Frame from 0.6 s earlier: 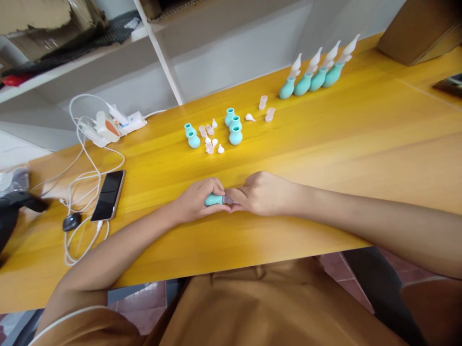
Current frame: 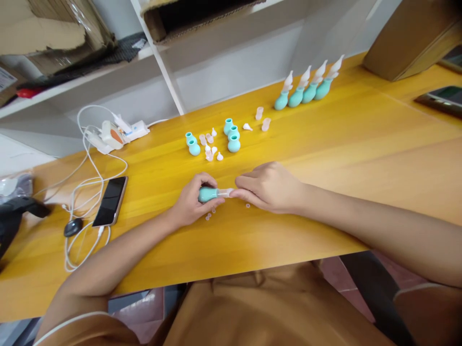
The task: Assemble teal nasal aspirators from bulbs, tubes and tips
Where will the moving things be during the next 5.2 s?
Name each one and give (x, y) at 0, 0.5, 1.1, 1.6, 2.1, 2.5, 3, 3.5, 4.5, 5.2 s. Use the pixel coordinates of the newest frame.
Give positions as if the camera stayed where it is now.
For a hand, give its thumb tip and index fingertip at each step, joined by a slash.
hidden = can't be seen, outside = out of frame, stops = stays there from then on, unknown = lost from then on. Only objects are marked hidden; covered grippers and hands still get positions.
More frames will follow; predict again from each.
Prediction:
teal nasal aspirator with white tip: (216, 194) (233, 192) (271, 93) (270, 98) stops
white pointed tip: (247, 127) (247, 127) (247, 127) (247, 127) (247, 127) (247, 127) (245, 128) (249, 113) (228, 190) (228, 196)
left hand: (224, 201)/(215, 186) (205, 183)/(211, 176) (209, 183)/(215, 183) (212, 185)/(217, 186) (213, 184)/(217, 187) (212, 182)/(215, 186) (207, 193)/(211, 190) (214, 203)/(219, 197) (219, 194)/(207, 186) (226, 202)/(216, 195)
right hand: (230, 196)/(245, 192) (236, 175)/(253, 185) (271, 68)/(290, 71) (268, 76)/(290, 80) (267, 75)/(293, 84) (269, 65)/(274, 69) (247, 128)/(247, 124) (255, 114)/(256, 107) (225, 201)/(231, 185) (224, 205)/(228, 195)

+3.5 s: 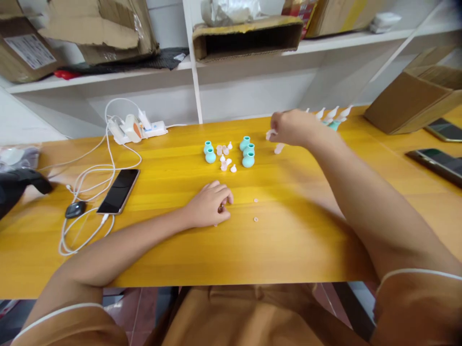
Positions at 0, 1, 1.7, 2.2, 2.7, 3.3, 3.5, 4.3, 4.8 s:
white pointed tip: (269, 135) (244, 200) (242, 206) (240, 210) (241, 213) (241, 211) (241, 212) (240, 207) (244, 192)
small clear valve ring: hidden (233, 199) (237, 205) (236, 209) (237, 212) (236, 209) (235, 209) hidden hidden
left hand: (223, 210)/(229, 205) (235, 202)/(222, 192) (240, 211)/(229, 202) (241, 214)/(228, 205) (241, 215)/(230, 207) (240, 212)/(230, 204) (239, 212)/(230, 204) (235, 198)/(229, 200) (216, 183)/(229, 172)
right hand: (273, 136)/(275, 130) (240, 209)/(245, 196) (236, 213)/(241, 204) (237, 216)/(240, 210) (239, 217)/(241, 213) (239, 218)/(242, 211) (240, 219)/(242, 211) (242, 215)/(244, 210) (242, 196)/(249, 194)

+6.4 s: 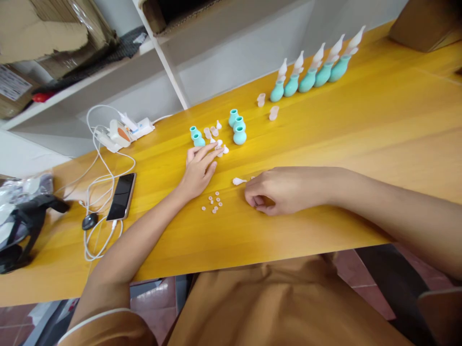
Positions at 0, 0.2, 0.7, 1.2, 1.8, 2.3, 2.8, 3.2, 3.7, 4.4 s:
clear plastic tube: (219, 153) (217, 160) (220, 171) (230, 190) (232, 191) (233, 190) (234, 191) (235, 189) (233, 183) (232, 182)
left hand: (216, 162)/(225, 151) (212, 163)/(221, 159) (221, 176)/(219, 170) (236, 199)/(231, 187) (238, 201)/(233, 190) (238, 201)/(235, 191) (238, 200)/(235, 193) (238, 200)/(235, 187) (233, 193)/(233, 181) (230, 192)/(229, 178)
right hand: (266, 206)/(266, 210) (268, 204)/(265, 209) (253, 196)/(256, 201) (235, 182)/(237, 182) (235, 189)/(237, 188) (238, 189)/(240, 190) (240, 192)/(244, 193) (235, 189)/(242, 188) (234, 184)/(237, 182) (238, 178)/(234, 180)

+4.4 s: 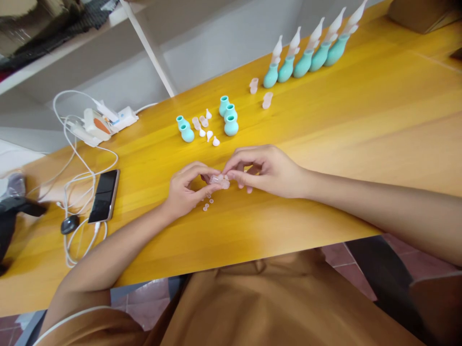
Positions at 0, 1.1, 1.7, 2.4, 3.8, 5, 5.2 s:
left hand: (221, 189)/(219, 174) (221, 185)/(217, 177) (220, 188)/(212, 181) (215, 183)/(205, 178) (224, 197)/(213, 180) (218, 182)/(219, 174) (218, 182)/(217, 175)
right hand: (228, 175)/(225, 176) (227, 190)/(234, 174) (228, 192)/(232, 184) (226, 189)/(234, 182) stops

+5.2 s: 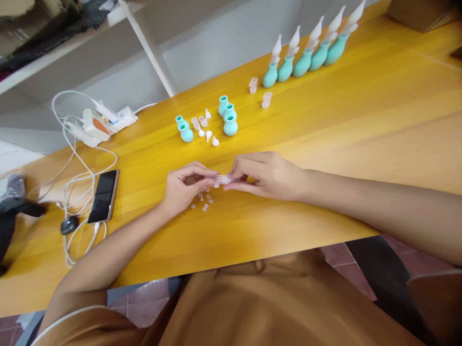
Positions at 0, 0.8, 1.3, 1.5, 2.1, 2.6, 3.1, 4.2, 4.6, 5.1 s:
white pointed tip: (226, 179) (233, 150) (258, 117) (261, 107) (244, 132) (228, 164) (232, 175) (233, 180) stops
clear plastic tube: (217, 181) (221, 153) (244, 125) (248, 112) (233, 138) (215, 169) (218, 176) (222, 179) (223, 183) (220, 180)
teal rubber bulb: (186, 134) (186, 134) (186, 134) (184, 133) (179, 152) (194, 177) (199, 181) (207, 184) (208, 188) (205, 183)
left hand: (217, 182)/(216, 174) (198, 166)/(204, 168) (186, 161)/(192, 143) (188, 155)/(190, 133) (186, 156)/(181, 147) (212, 182)/(207, 168) (216, 182)/(215, 175) (213, 184)/(215, 178) (214, 189)/(216, 183) (212, 185)/(212, 178)
right hand: (228, 189)/(235, 184) (233, 155)/(241, 152) (262, 97)/(261, 117) (267, 87)/(266, 110) (247, 116)/(253, 134) (228, 158)/(240, 162) (224, 187)/(219, 173) (228, 184)/(233, 179) stops

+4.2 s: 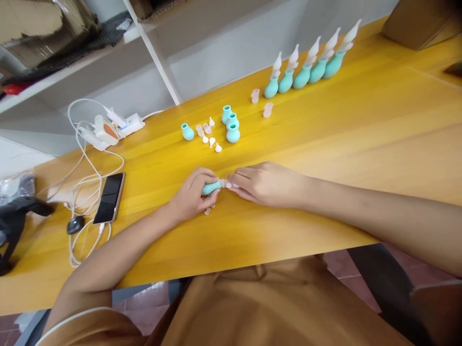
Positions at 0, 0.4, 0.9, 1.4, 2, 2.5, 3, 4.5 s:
white pointed tip: (235, 185) (234, 189) (234, 185) (233, 188) (234, 191) (233, 190) (236, 183) (292, 54)
clear plastic tube: (225, 184) (226, 188) (224, 185) (225, 187) (225, 191) (225, 189) (225, 186) (289, 69)
teal rubber bulb: (211, 188) (212, 192) (209, 187) (211, 191) (211, 195) (211, 192) (209, 189) (284, 89)
left hand: (216, 189)/(218, 183) (217, 193)/(220, 187) (215, 190)/(215, 183) (218, 192)/(218, 188) (219, 196)/(218, 193) (218, 194)/(219, 189) (218, 191)/(218, 184) (197, 183)/(209, 182)
right hand: (231, 189)/(235, 184) (231, 190)/(235, 186) (229, 189)/(233, 184) (229, 190)/(234, 186) (231, 193)/(234, 189) (229, 191)/(231, 187) (228, 188)/(233, 180) (291, 46)/(299, 57)

